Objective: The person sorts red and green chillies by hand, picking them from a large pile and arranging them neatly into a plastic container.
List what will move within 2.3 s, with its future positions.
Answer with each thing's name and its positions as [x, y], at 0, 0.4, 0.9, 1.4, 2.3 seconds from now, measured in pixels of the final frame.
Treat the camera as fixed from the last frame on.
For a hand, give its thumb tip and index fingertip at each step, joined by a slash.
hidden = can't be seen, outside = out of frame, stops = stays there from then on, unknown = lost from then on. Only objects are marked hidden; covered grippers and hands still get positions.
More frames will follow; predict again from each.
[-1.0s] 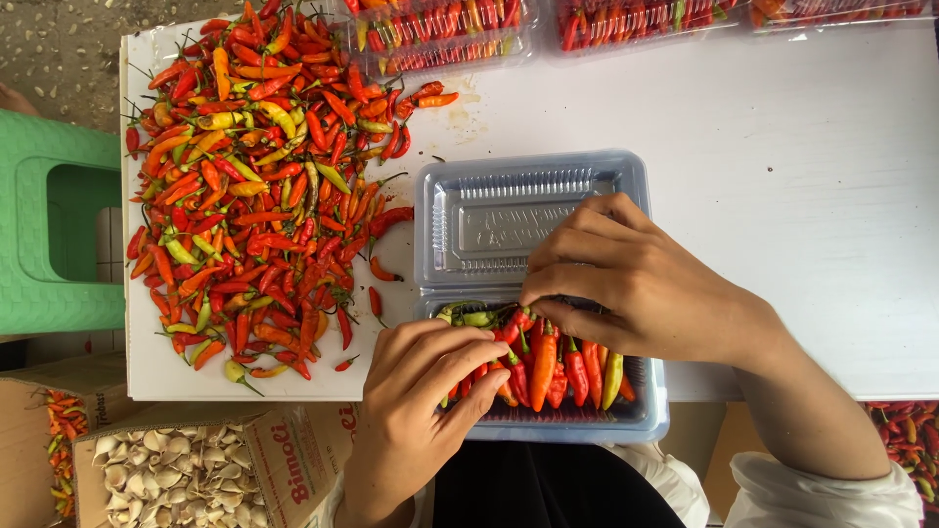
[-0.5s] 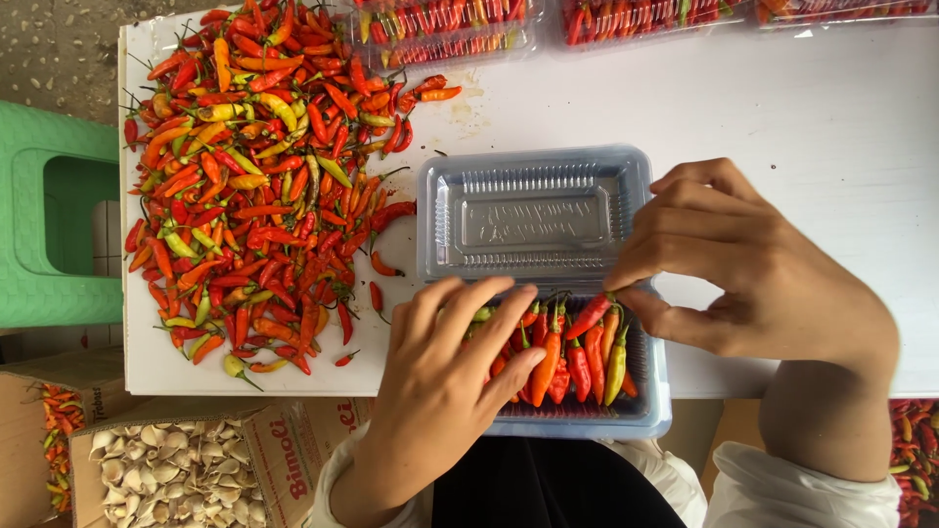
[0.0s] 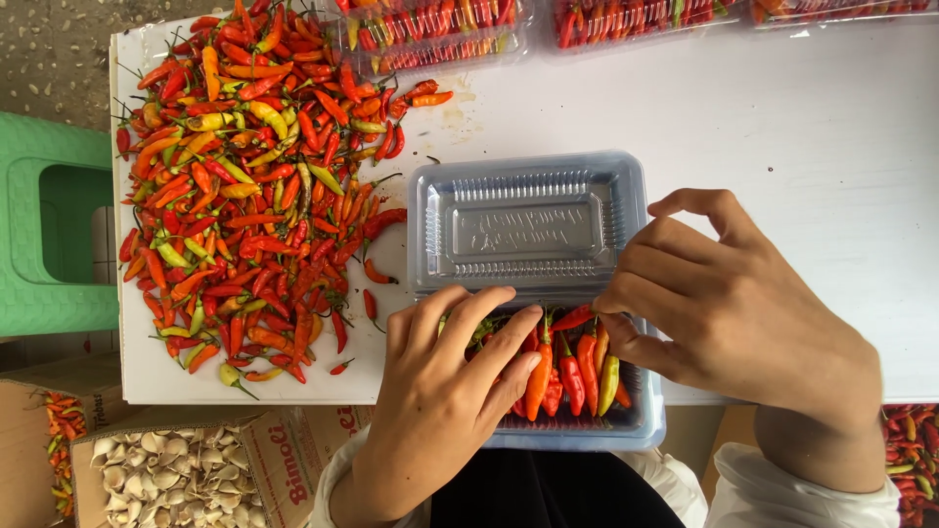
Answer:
left hand: [535, 352]/[534, 314] [534, 354]/[534, 314] [539, 361]/[531, 315] [565, 393]/[561, 382] [569, 395]/[556, 378]
right hand: [595, 308]/[619, 306] [590, 314]/[627, 321] [583, 336]/[567, 308] [588, 337]/[568, 321] [591, 341]/[576, 311]

